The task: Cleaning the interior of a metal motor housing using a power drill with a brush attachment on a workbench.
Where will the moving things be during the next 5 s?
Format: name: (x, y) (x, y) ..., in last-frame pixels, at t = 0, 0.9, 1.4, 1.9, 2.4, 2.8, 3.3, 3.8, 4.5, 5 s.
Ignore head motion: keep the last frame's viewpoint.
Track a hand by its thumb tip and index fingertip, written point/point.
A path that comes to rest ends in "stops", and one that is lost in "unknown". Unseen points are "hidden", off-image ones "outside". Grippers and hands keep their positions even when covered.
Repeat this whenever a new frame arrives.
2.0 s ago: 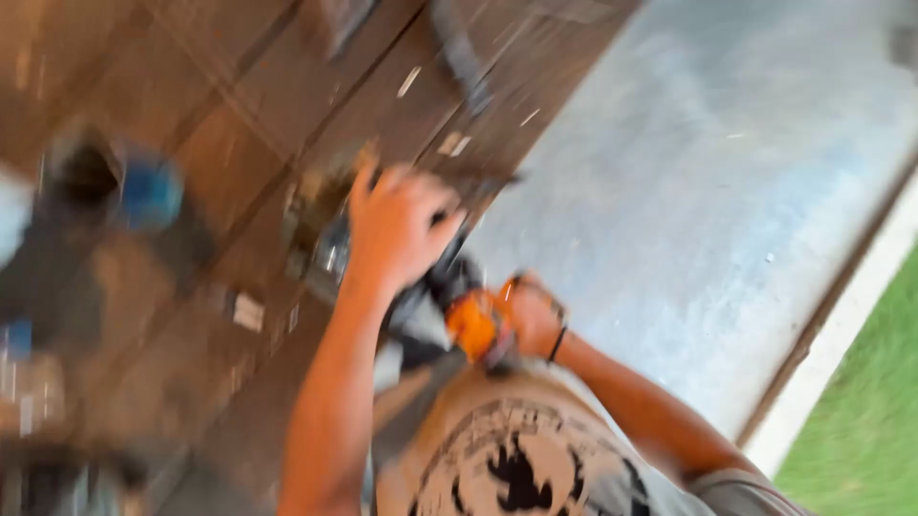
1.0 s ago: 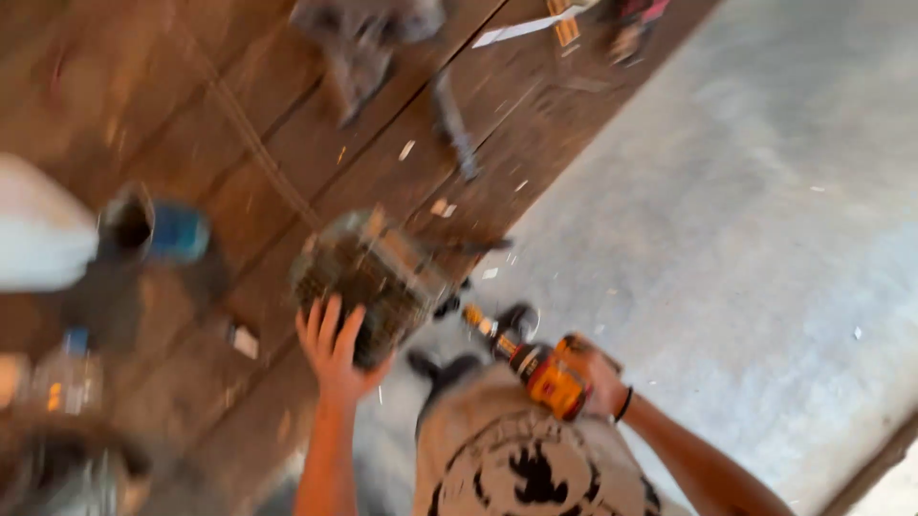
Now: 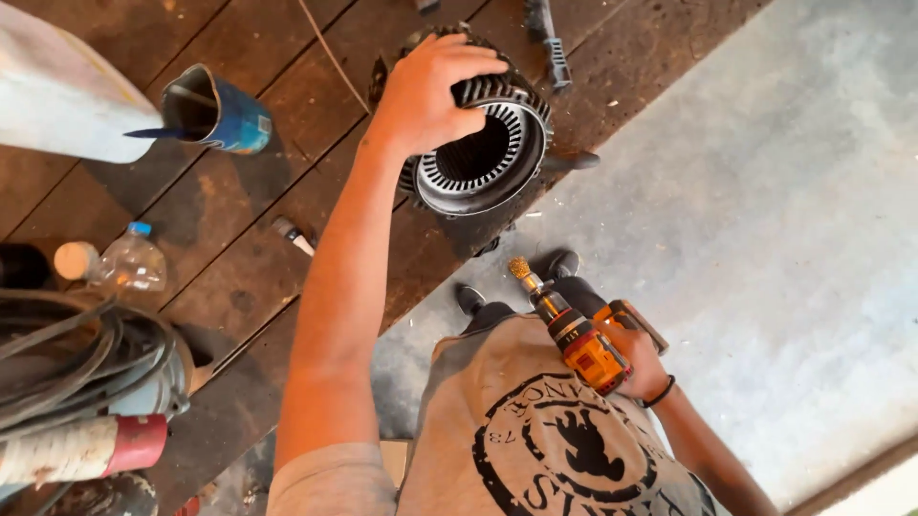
finned metal motor housing: (462, 126) (476, 95) (464, 85) (464, 79) (469, 81) stops
orange cordless drill with wire brush: (585, 347) (590, 262) (548, 247) (575, 223) (545, 179) (552, 197) (544, 192) (569, 207) (543, 178) (570, 220)
left hand: (474, 113)/(506, 68) (530, 115)/(531, 55) (517, 103)/(532, 64) (520, 99)/(534, 58) (530, 98)/(539, 57) stops
right hand: (584, 367)/(579, 333) (576, 278)/(578, 249) (536, 286)/(543, 260) (577, 261)/(573, 252) (530, 198)/(536, 198) (539, 226)/(531, 209) (534, 217)/(546, 212) (561, 239)/(572, 237) (527, 194)/(533, 191) (570, 260)/(578, 247)

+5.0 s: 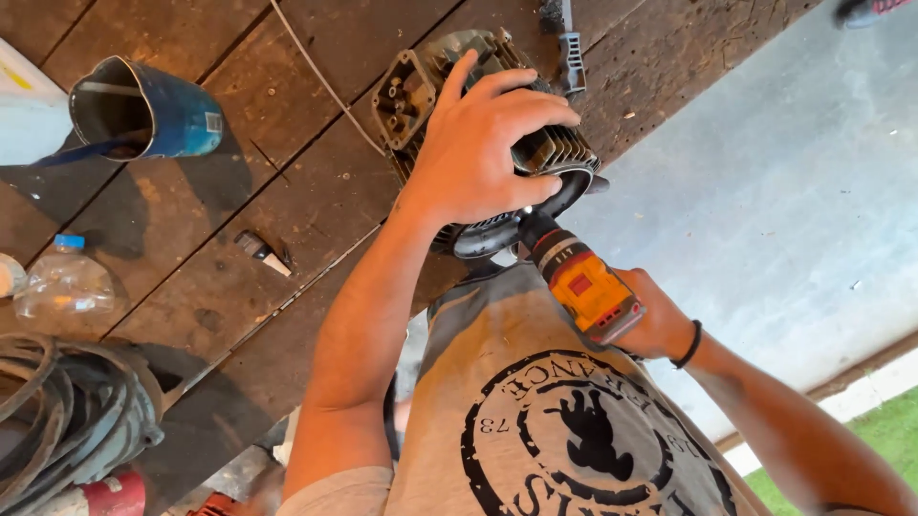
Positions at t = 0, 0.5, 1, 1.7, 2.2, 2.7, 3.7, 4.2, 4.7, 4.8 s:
orange cordless drill with wire brush: (581, 282) (583, 300) (567, 291) (535, 238) (562, 298) (530, 248) (553, 274) (531, 245) (570, 306) (567, 289)
right hand: (579, 331)/(587, 313) (580, 354)/(588, 320) (561, 336)/(566, 310) (527, 255)/(551, 254) (546, 338)/(576, 308) (524, 270)/(555, 266) (540, 302)/(560, 281) (516, 272)/(549, 260) (556, 350)/(574, 307) (553, 322)/(569, 310)

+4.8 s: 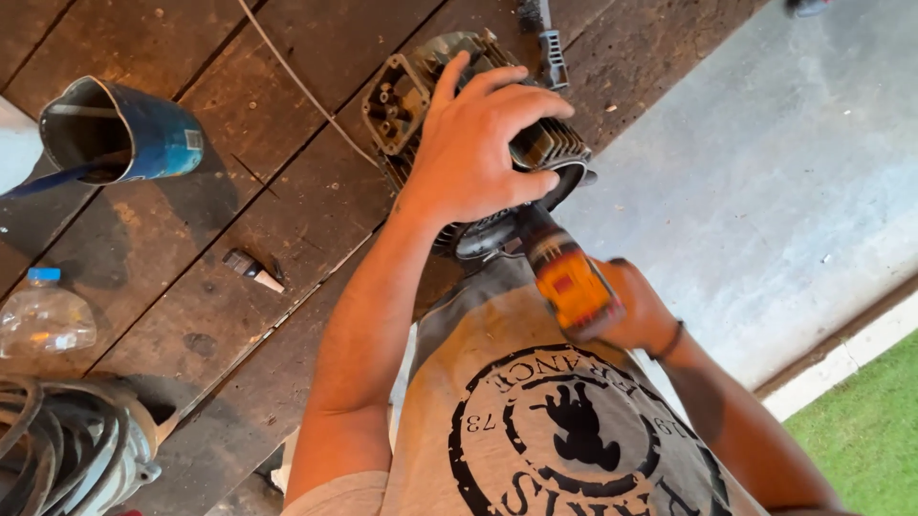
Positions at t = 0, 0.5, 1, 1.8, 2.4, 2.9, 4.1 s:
orange cordless drill with wire brush: (571, 281) (547, 258) (536, 230) (561, 273) (535, 248) (552, 272) (538, 231)
right hand: (559, 315)/(574, 301) (541, 296)/(558, 266) (515, 252)/(548, 256) (556, 303)/(563, 283) (530, 264)/(562, 260) (542, 298)/(563, 265) (534, 243)/(566, 247)

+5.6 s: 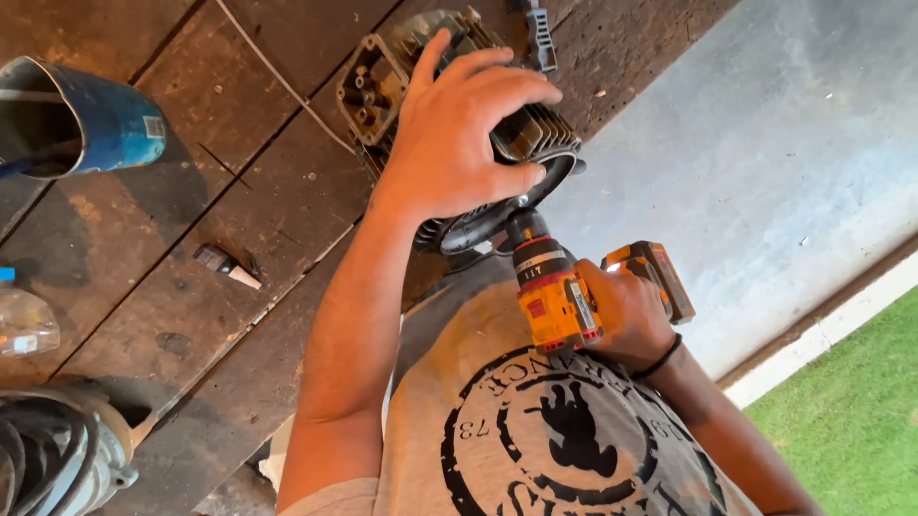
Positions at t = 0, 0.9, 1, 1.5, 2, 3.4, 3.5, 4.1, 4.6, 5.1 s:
finned metal motor housing: (459, 129) (461, 134) (462, 134) (459, 130) (462, 130) (465, 132) (464, 130) (465, 129) (474, 131) (498, 136)
orange cordless drill with wire brush: (559, 295) (558, 301) (561, 298) (551, 247) (533, 231) (528, 226) (532, 227) (581, 300) (794, 185) outside
left hand: (544, 167)/(554, 99) (540, 172)/(554, 106) (541, 170)/(554, 104) (543, 169)/(551, 100) (543, 167)/(553, 96) (542, 165)/(554, 92) (545, 162)/(555, 94) (545, 162)/(556, 98) (543, 164)/(555, 93) (516, 198)/(429, 124)
right hand: (551, 326)/(580, 292) (551, 327)/(561, 282) (552, 326)/(572, 289) (536, 278)/(556, 232) (527, 245)/(551, 222) (526, 237)/(554, 226) (527, 242)/(556, 232) (594, 321)/(575, 286) (718, 199)/(750, 170) (678, 12)/outside

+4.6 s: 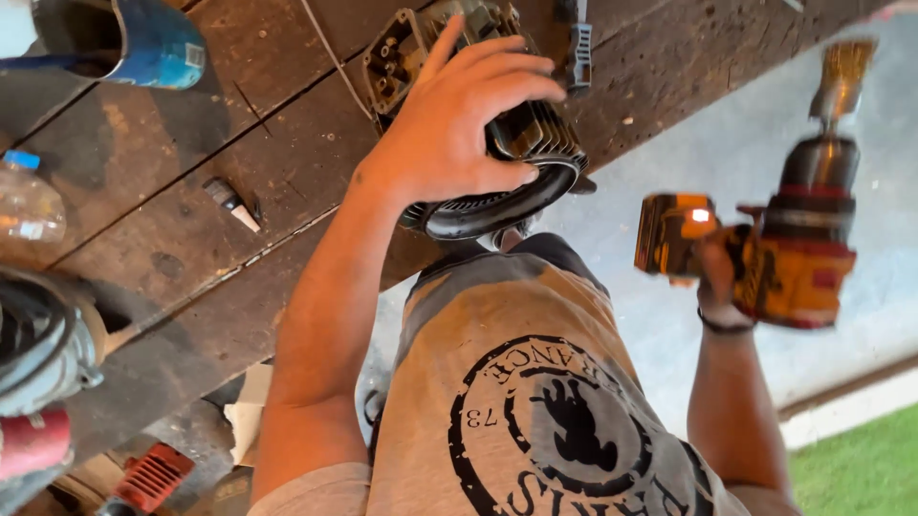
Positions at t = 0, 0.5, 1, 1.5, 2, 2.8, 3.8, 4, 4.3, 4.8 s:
finned metal motor housing: (473, 118) (493, 126) (492, 116) (466, 123) (369, 160) (367, 180) (349, 214) (340, 227) (336, 226) (307, 211)
orange cordless drill with wire brush: (789, 251) (790, 24) (800, 33) (776, 61) (776, 61) (776, 61) (776, 61) (776, 61) (778, 62) (678, 283)
left hand: (533, 166)/(557, 98) (495, 189)/(430, 100) (439, 191)/(397, 88) (363, 84)/(391, 58) (251, 100)/(276, 97) (272, 85)/(288, 97) (364, 239)/(315, 213) (356, 267)/(305, 216) (355, 266)/(315, 209) (352, 266)/(309, 188)
right hand: (712, 249)/(749, 226) (713, 55)/outside (700, 56)/(725, 40) (532, 187)/(574, 88) (441, 163)/(456, 103) (441, 216)/(447, 221) (576, 188)/(574, 174) (754, 110)/(821, 92) (725, 97)/(760, 38) (630, 259)/(650, 247)

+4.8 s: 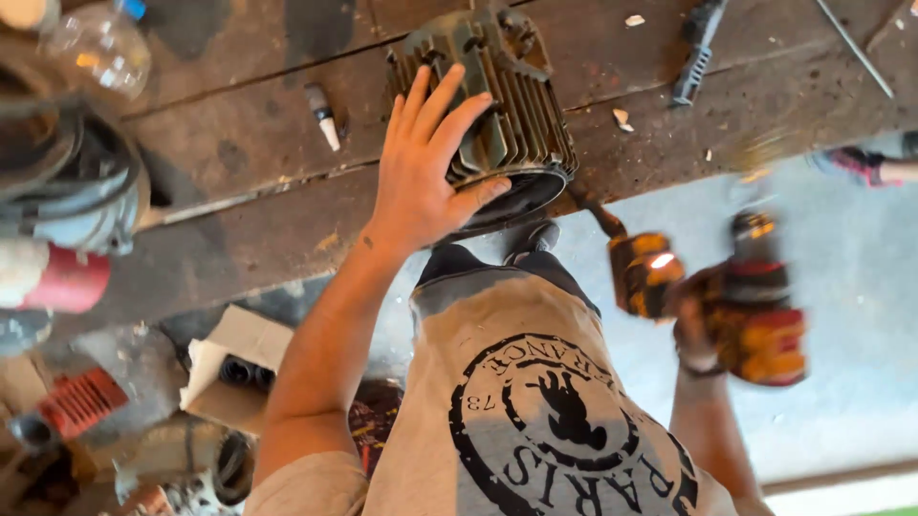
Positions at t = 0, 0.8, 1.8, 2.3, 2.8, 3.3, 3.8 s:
finned metal motor housing: (483, 118) (459, 104) (470, 111) (472, 116) (486, 110) stops
orange cordless drill with wire brush: (743, 312) (535, 308) (527, 257) (509, 229) (534, 280) (518, 233) (541, 260)
left hand: (508, 183)/(489, 99) (486, 183)/(484, 100) (501, 179)/(501, 104) (507, 172)/(507, 95) (528, 159)/(528, 87) (528, 158)/(528, 87) (530, 160)/(536, 87)
right hand: (699, 280)/(724, 273) (517, 332)/(529, 312) (503, 276)/(505, 261) (487, 239)/(505, 249) (513, 312)/(530, 301) (501, 244)/(513, 251) (518, 282)/(528, 280)

